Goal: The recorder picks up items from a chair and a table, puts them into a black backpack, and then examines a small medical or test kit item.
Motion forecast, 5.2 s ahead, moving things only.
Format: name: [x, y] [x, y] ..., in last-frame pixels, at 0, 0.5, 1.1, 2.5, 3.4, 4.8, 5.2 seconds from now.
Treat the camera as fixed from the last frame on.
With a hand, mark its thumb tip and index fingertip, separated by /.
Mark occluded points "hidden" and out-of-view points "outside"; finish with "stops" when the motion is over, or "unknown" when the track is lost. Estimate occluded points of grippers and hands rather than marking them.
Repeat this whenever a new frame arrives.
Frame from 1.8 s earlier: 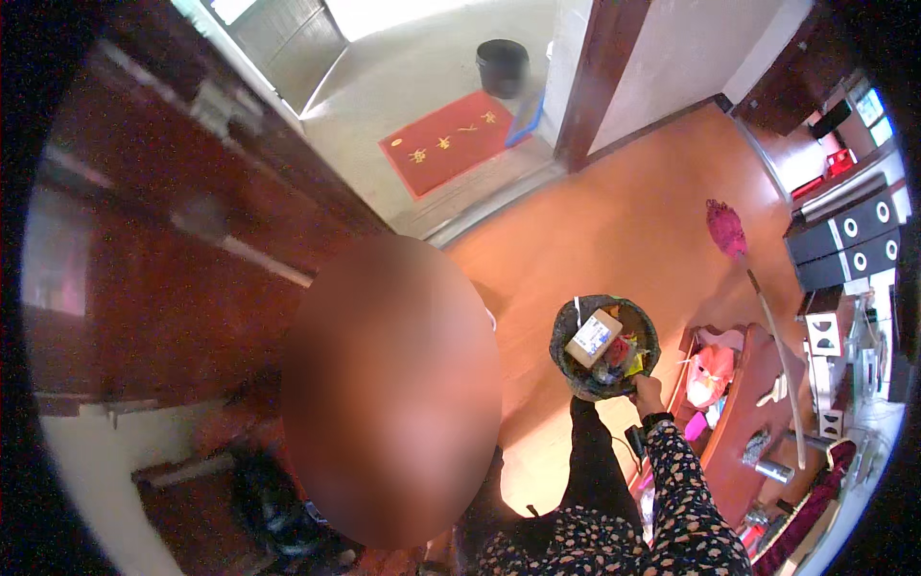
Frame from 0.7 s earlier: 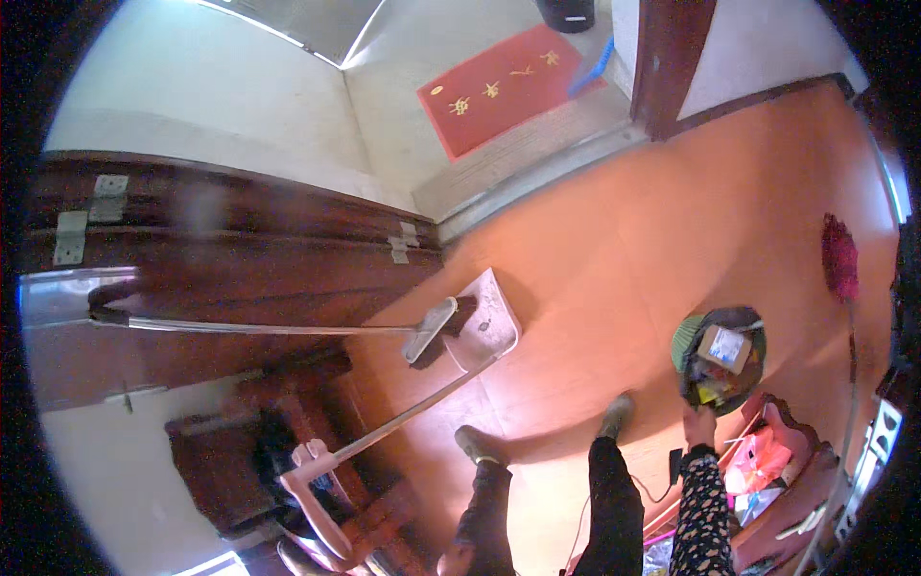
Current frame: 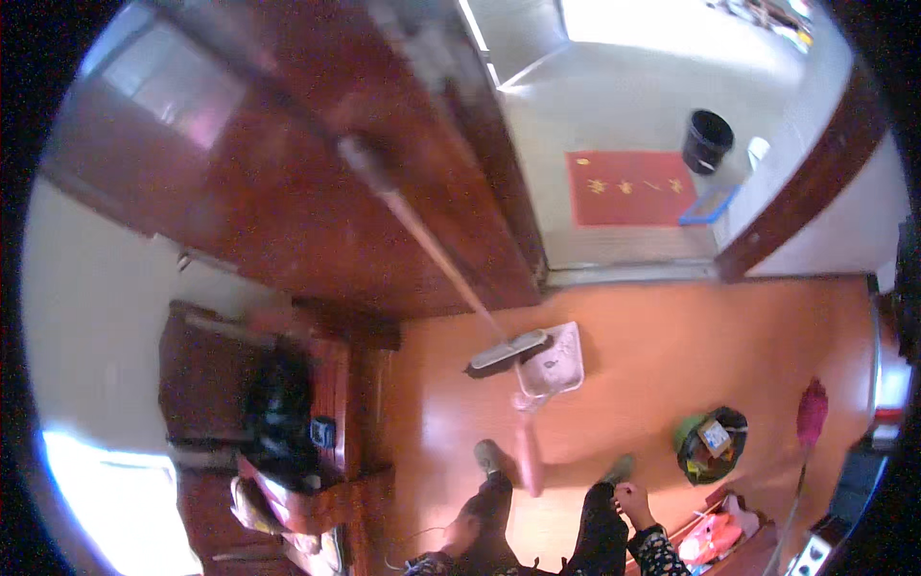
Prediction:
small blue box ashtray: [322, 432] [322, 432] [322, 432] [322, 432] [322, 432] [313, 469] [296, 473]
left hand: [478, 522]/[478, 520] [449, 499]/[450, 497] [431, 513]/[438, 511] [334, 519]/[339, 516] [308, 503]/[311, 510] [316, 502]/[320, 506] [328, 480]/[334, 481]
right hand: [619, 493]/[617, 492] [548, 500]/[550, 494] [544, 472]/[542, 469] [407, 451]/[412, 448] [352, 421]/[356, 417] [342, 457]/[346, 452] [327, 463]/[332, 458]

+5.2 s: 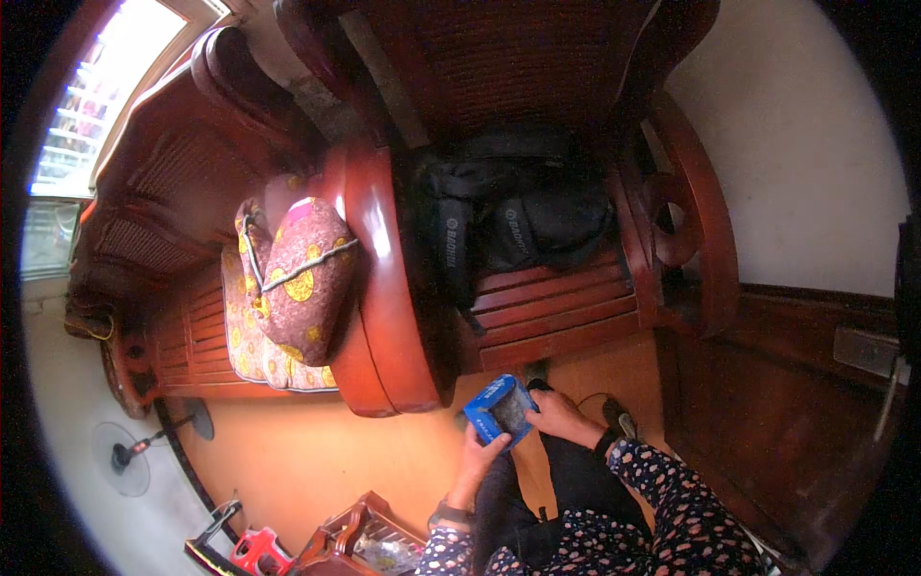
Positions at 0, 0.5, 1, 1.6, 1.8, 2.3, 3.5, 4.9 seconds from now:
small blue box ashtray: [502, 412] [491, 413] [502, 432] [475, 483] [438, 513] [424, 544] outside outside
black backpack: [515, 202] [515, 202] [515, 195] [582, 376] [576, 523] [564, 550] outside [426, 570]
left hand: [507, 435]/[491, 416] [497, 436]/[485, 420] [507, 456]/[496, 440] [480, 495]/[468, 473] [444, 520]/[435, 496] [427, 547]/[420, 529] outside outside
right hand: [527, 413]/[532, 404] [540, 301]/[551, 283] [522, 251]/[534, 248] [623, 516]/[631, 505] [609, 573]/[612, 564] outside outside outside

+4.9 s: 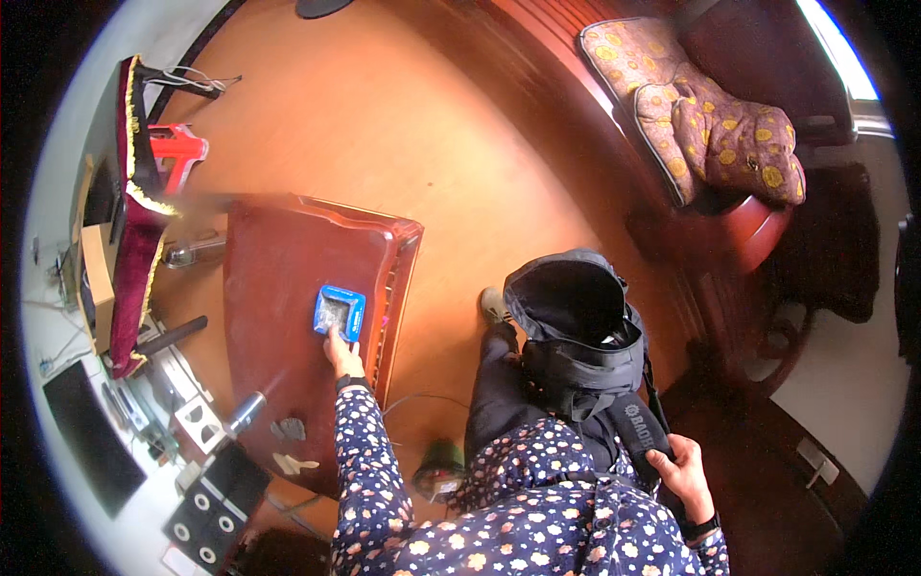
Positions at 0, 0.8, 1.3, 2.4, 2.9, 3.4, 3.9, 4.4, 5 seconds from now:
black backpack: [576, 334] [593, 342] [595, 357] [597, 353] [594, 333] [569, 332] [564, 340] [614, 354] [651, 369]
left hand: [334, 325]/[335, 326] [534, 293]/[522, 261] [567, 298]/[562, 290] [586, 315]/[581, 306] [581, 327]/[574, 315] [531, 327]/[525, 304] [524, 347]/[514, 324] [575, 377]/[569, 359] [628, 410]/[610, 391]
right hand: [650, 456]/[666, 460] [646, 475]/[664, 477] [639, 482]/[648, 481] [633, 452]/[639, 443] [609, 394]/[614, 378] [606, 365]/[610, 355] [608, 373]/[610, 367] [590, 369]/[590, 363] [518, 352]/[516, 347]

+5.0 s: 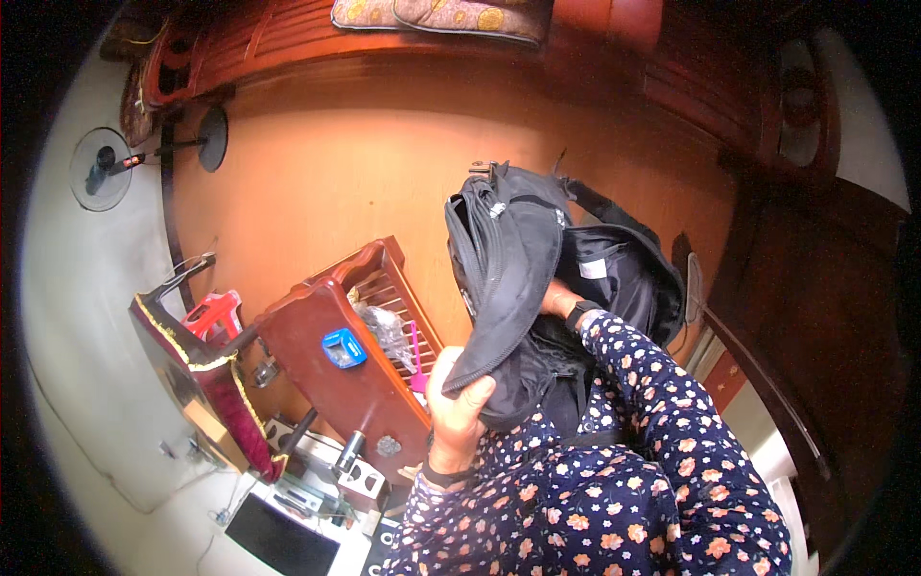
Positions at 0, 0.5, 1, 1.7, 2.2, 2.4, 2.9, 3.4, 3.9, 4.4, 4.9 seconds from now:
black backpack: [544, 288] [515, 290] [502, 290] [517, 275] [526, 262] [526, 268] [538, 272] [566, 259] [577, 255] [577, 237] [615, 247]
small clear plastic wrapper: hidden [504, 304] [567, 292] [594, 291] [621, 296] [631, 301] [653, 315] [676, 333] [666, 351] [630, 360] [602, 368]
left hand: [490, 380]/[480, 354] [445, 355]/[438, 326] [438, 347]/[429, 324] [460, 338]/[447, 326] [485, 357]/[486, 341] [520, 378]/[526, 360] [558, 381]/[565, 366] [537, 326]/[538, 311] [518, 259]/[512, 249] [517, 214]/[510, 205] [589, 211]/[582, 196]
right hand: [524, 295]/[522, 290] [524, 303]/[524, 307] [588, 288]/[586, 293] [608, 291]/[603, 295] [629, 300]/[623, 303] [640, 306]/[633, 308] [657, 324]/[651, 322] [665, 340]/[660, 337] [648, 359]/[642, 356] [615, 369]/[610, 366] [586, 377]/[582, 377]

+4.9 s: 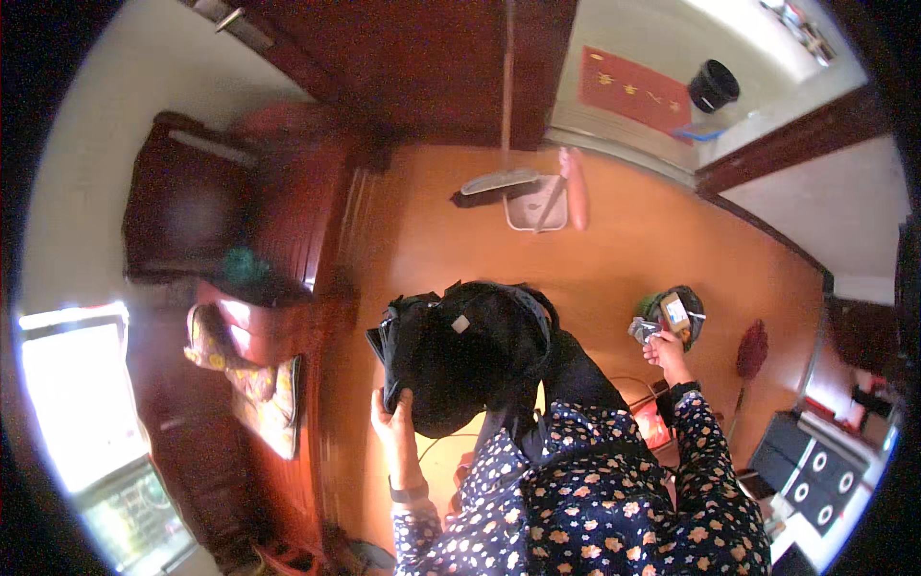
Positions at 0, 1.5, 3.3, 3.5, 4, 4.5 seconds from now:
black backpack: [463, 356] [537, 342] [631, 66] [631, 42] outside outside
left hand: [410, 392]/[403, 391] [455, 386]/[445, 375] [527, 62]/[519, 63] [540, 43]/[532, 43] outside outside
right hand: [655, 338]/[653, 340] [641, 370]/[641, 374] [717, 88]/[726, 79] [705, 61]/[716, 52] [708, 12]/[721, 5] outside

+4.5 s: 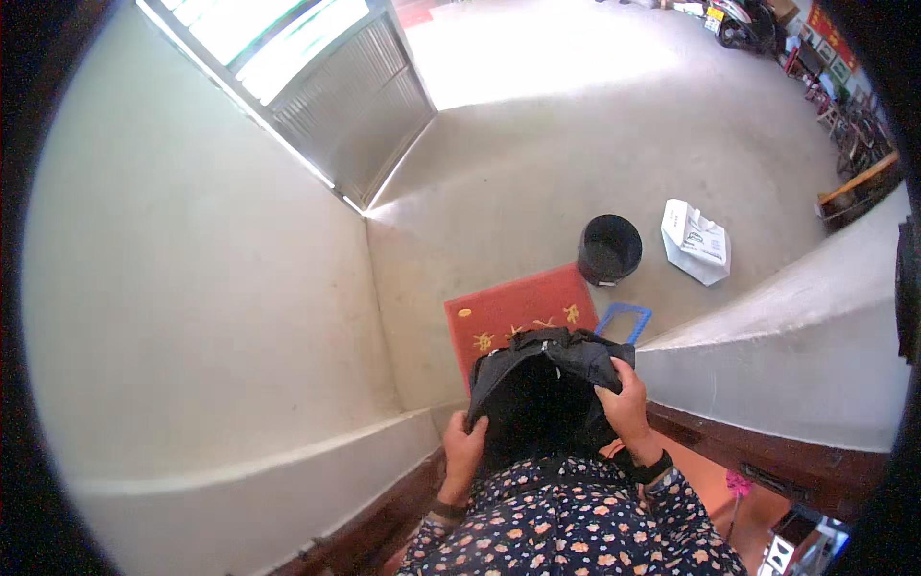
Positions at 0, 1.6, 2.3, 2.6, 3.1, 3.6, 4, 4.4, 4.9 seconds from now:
black backpack: [547, 392] [525, 84] [514, 65] [522, 82] [566, 75] [587, 65] [607, 31] [601, 39] [601, 47]
left hand: [486, 422]/[478, 423] [514, 112]/[520, 116] [497, 99]/[501, 104] [495, 104]/[497, 109] [502, 101]/[503, 107] [527, 106]/[529, 110] [527, 100]/[530, 110] [552, 53]/[556, 72] [563, 32]/[560, 52]
right hand: [600, 387]/[615, 361] [506, 83]/[508, 63] [536, 77]/[527, 70] [623, 58]/[621, 64] [634, 61]/[629, 69] [634, 34]/[636, 40] [626, 37]/[631, 37] [626, 47]/[630, 44] [618, 40]/[623, 38]

